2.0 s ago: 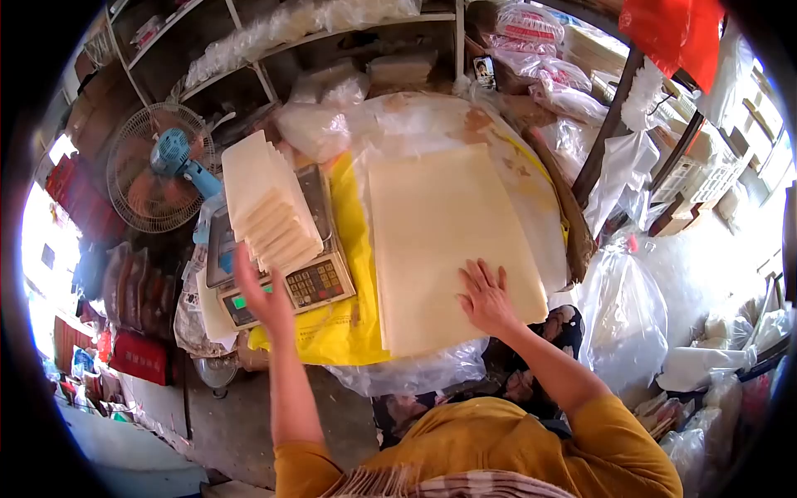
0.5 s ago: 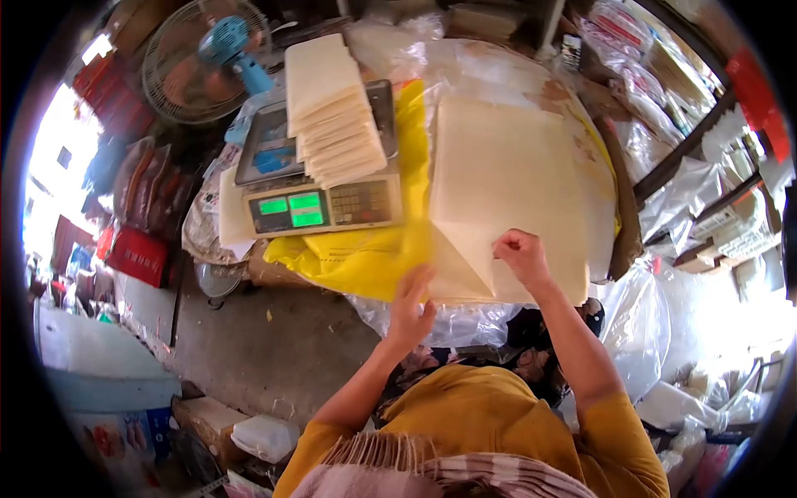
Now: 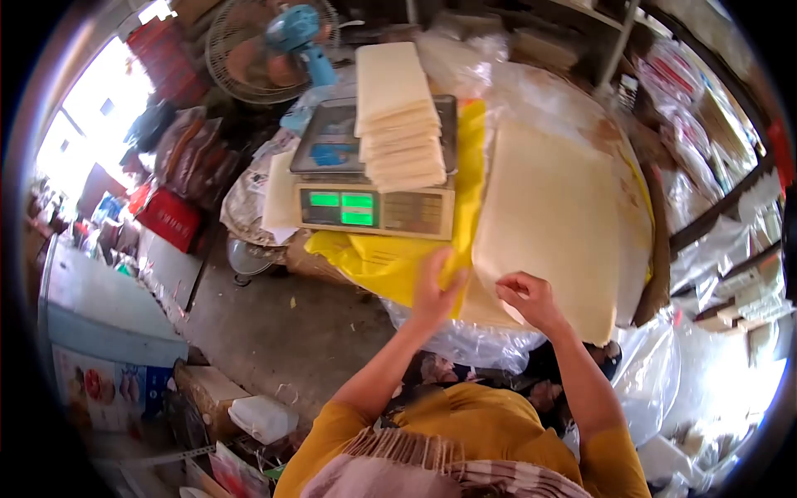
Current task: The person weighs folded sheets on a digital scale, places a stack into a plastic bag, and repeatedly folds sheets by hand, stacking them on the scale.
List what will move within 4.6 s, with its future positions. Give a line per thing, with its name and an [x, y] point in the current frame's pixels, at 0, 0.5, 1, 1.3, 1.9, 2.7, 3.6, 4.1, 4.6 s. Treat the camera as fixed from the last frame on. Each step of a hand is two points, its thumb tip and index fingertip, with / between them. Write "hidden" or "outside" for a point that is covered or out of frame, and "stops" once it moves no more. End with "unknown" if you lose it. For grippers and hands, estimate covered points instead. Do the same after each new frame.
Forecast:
stack of folded cream sheets: [400, 122] [400, 122] [400, 122] [400, 122] [400, 122] [532, 166] [592, 211] [586, 221] [585, 212]
folded cream sheet: [279, 193] [282, 190] [246, 152] [332, 59] [391, 105] hidden hidden hidden hidden
folded cream sheet: [392, 82] [392, 82] [398, 81] [461, 53] [394, 88] hidden hidden hidden hidden
large thin cream sheet: [550, 227] [610, 269] stops
left hand: [461, 273]/[446, 251] [268, 203]/[264, 204] [231, 169]/[231, 167] [305, 97]/[304, 78] [334, 130]/[335, 119] [485, 213]/[492, 232] [545, 197]/[551, 188] [552, 216]/[557, 208] [526, 251]/[536, 248]
right hand: [500, 291]/[500, 284] [471, 134]/[474, 135] [420, 82]/[439, 83] [489, 63]/[490, 53] [413, 89]/[416, 74] [572, 217]/[572, 186] [625, 234]/[615, 217] [609, 242]/[612, 210] [561, 241]/[568, 213]

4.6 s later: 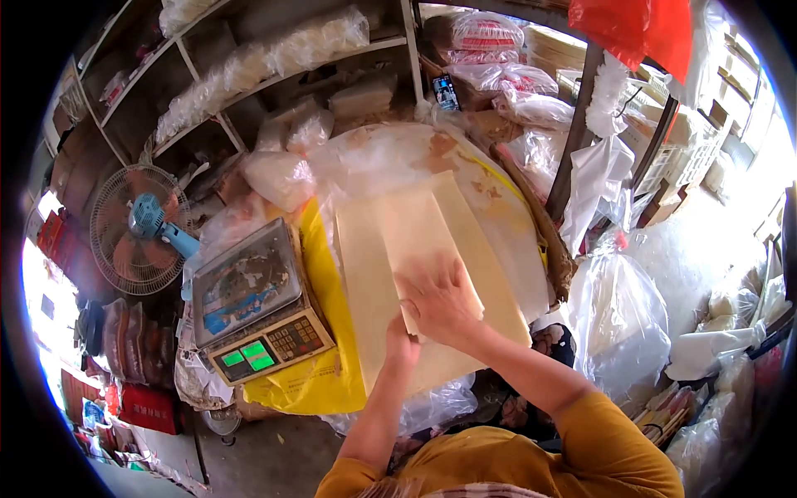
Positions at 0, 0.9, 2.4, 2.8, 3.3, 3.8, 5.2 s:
stack of folded cream sheets: [426, 255] [425, 276] [425, 276] [425, 276] [425, 276] [425, 276] [464, 328]
clear plastic bag: hidden [585, 196] [466, 410] [480, 402] [482, 370] [424, 361] [493, 364]
left hand: [404, 315]/[414, 305] [383, 357]/[381, 342] [430, 388]/[426, 384] [423, 389]/[430, 395] [426, 382]/[421, 369] [445, 398]/[434, 370] [400, 359]/[399, 342]
right hand: [407, 303]/[401, 274] [582, 212]/[591, 204] [482, 388]/[487, 385] [516, 380]/[517, 378] [547, 337]/[549, 320] [482, 429]/[491, 404] [503, 351]/[480, 351]

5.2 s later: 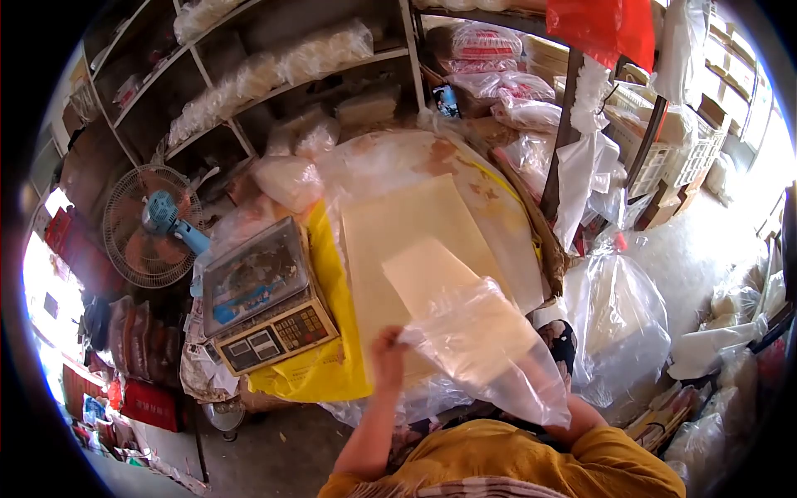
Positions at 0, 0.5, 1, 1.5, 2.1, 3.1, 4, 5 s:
stack of folded cream sheets: [458, 311] [432, 254] [440, 261] [432, 219] [408, 255] [421, 270] stops
clear plastic bag: [488, 351] [435, 238] [437, 256] [432, 229] [410, 264] [421, 275] stops
left hand: [399, 344]/[399, 329] [395, 280]/[399, 277] [409, 299]/[407, 296] [416, 191]/[417, 183] [412, 352]/[421, 341] [446, 353]/[450, 356] [437, 352]/[437, 331] [405, 342]/[401, 333]
right hand: [496, 337]/[475, 337] [488, 271]/[474, 265] [463, 279]/[473, 275] [468, 236]/[465, 224] [461, 362]/[449, 356] [454, 357]/[466, 356] [448, 349]/[443, 338] [528, 279]/[524, 274]

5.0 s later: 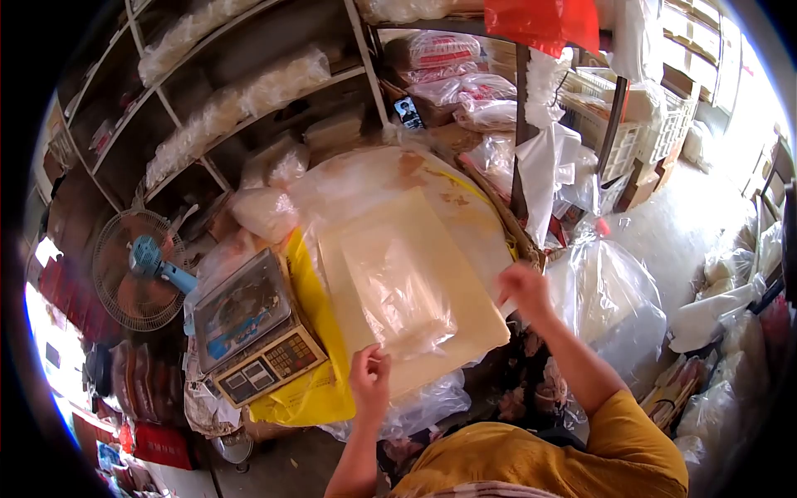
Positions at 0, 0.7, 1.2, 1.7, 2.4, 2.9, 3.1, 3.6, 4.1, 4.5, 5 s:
clear plastic bag: [540, 181] [545, 182] [461, 336] [449, 372] [432, 389] [455, 387] [463, 379] [473, 356] [460, 403] [409, 344] [350, 243]
left hand: [387, 358]/[382, 350] [400, 370]/[397, 360] [445, 358]/[444, 341] [422, 383]/[418, 358] [456, 401]/[449, 404] [409, 387]/[409, 396] [404, 394]/[398, 389] [418, 376]/[417, 355] [398, 407]/[403, 402] [386, 346]/[388, 341] [368, 328]/[370, 299]
right hand: [502, 282]/[497, 277] [556, 228]/[559, 227] [469, 390]/[464, 374] [473, 348]/[474, 341] [450, 408]/[457, 395] [490, 369]/[499, 369] [522, 336]/[518, 330] [444, 409]/[442, 391] [475, 384]/[483, 383] [451, 317]/[448, 312] [448, 253]/[429, 252]

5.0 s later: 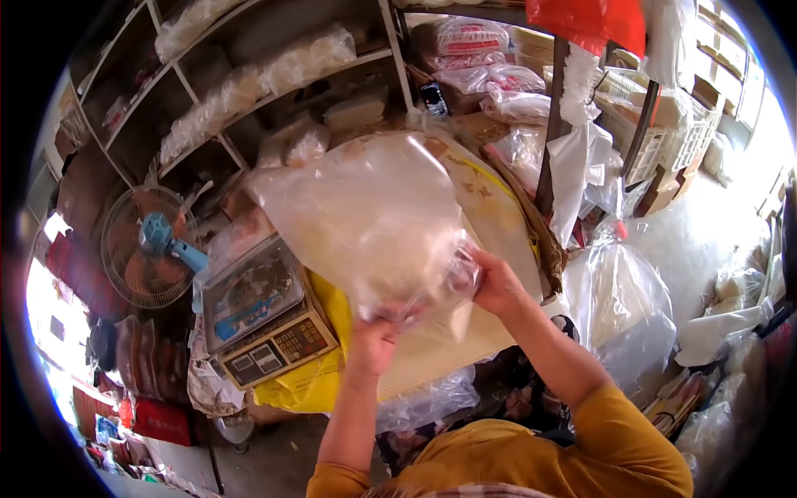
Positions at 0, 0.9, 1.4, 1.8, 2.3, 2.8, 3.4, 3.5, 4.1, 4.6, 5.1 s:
stack of folded cream sheets: [413, 268] [425, 293] [396, 285] [396, 285] [396, 285] [396, 285] [396, 285] [396, 285] [396, 285] [396, 285] [412, 285]
clear plastic bag: [374, 230] [427, 288] [414, 286] [413, 280] [407, 279] [410, 276] [420, 280] stops
left hand: [385, 320]/[390, 289] [371, 189]/[367, 166] [382, 356]/[388, 351] [438, 375]/[446, 365] [430, 370]/[435, 367] [435, 372]/[440, 369] [379, 356]/[377, 348] [386, 362]/[383, 354] [441, 366]/[436, 363] [443, 368]/[444, 363] [413, 337]/[403, 325]
right hand: [474, 248]/[454, 245] [469, 241]/[464, 238] [484, 380]/[482, 374] [442, 383]/[432, 376] [438, 355]/[438, 347] [442, 387]/[454, 377] [494, 343]/[497, 340] [480, 357]/[476, 347] [451, 367]/[453, 352] [454, 375]/[450, 368] [452, 309]/[453, 299]

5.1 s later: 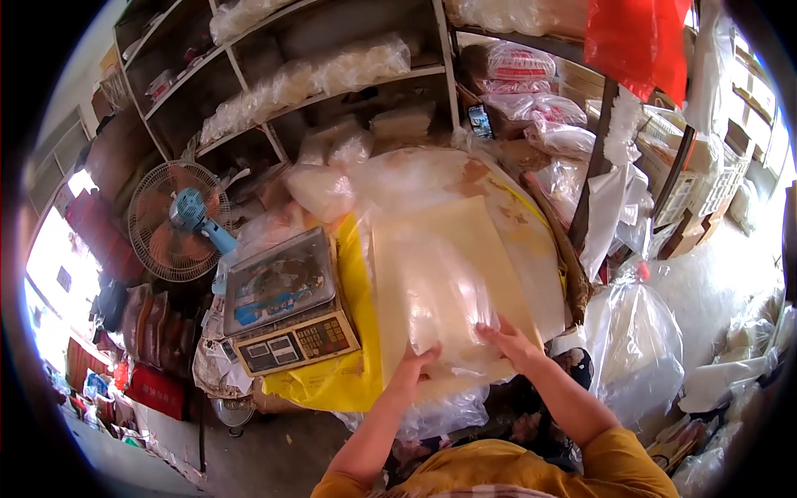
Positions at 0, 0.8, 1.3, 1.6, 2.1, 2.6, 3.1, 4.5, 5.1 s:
stack of folded cream sheets: [446, 299] [391, 144] stops
clear plastic bag: [446, 301] [391, 142] stops
large thin cream sheet: [496, 268] [496, 268] [496, 268] [440, 303] [445, 292] [446, 299] [446, 296] [455, 281] [450, 259]
left hand: [439, 349]/[429, 337] [388, 364]/[366, 340] [401, 403]/[379, 369] [401, 403]/[379, 371] [422, 380]/[419, 369] [422, 368]/[407, 368] [417, 374]/[408, 373] [434, 362]/[407, 338] [435, 362]/[419, 339]
right hand: [481, 327]/[481, 318] [450, 339]/[444, 336] [422, 389]/[421, 388] [418, 386]/[419, 385] [431, 372]/[437, 364] [427, 370]/[424, 367] [413, 353]/[417, 360] [450, 345]/[455, 340] [473, 291]/[464, 282]

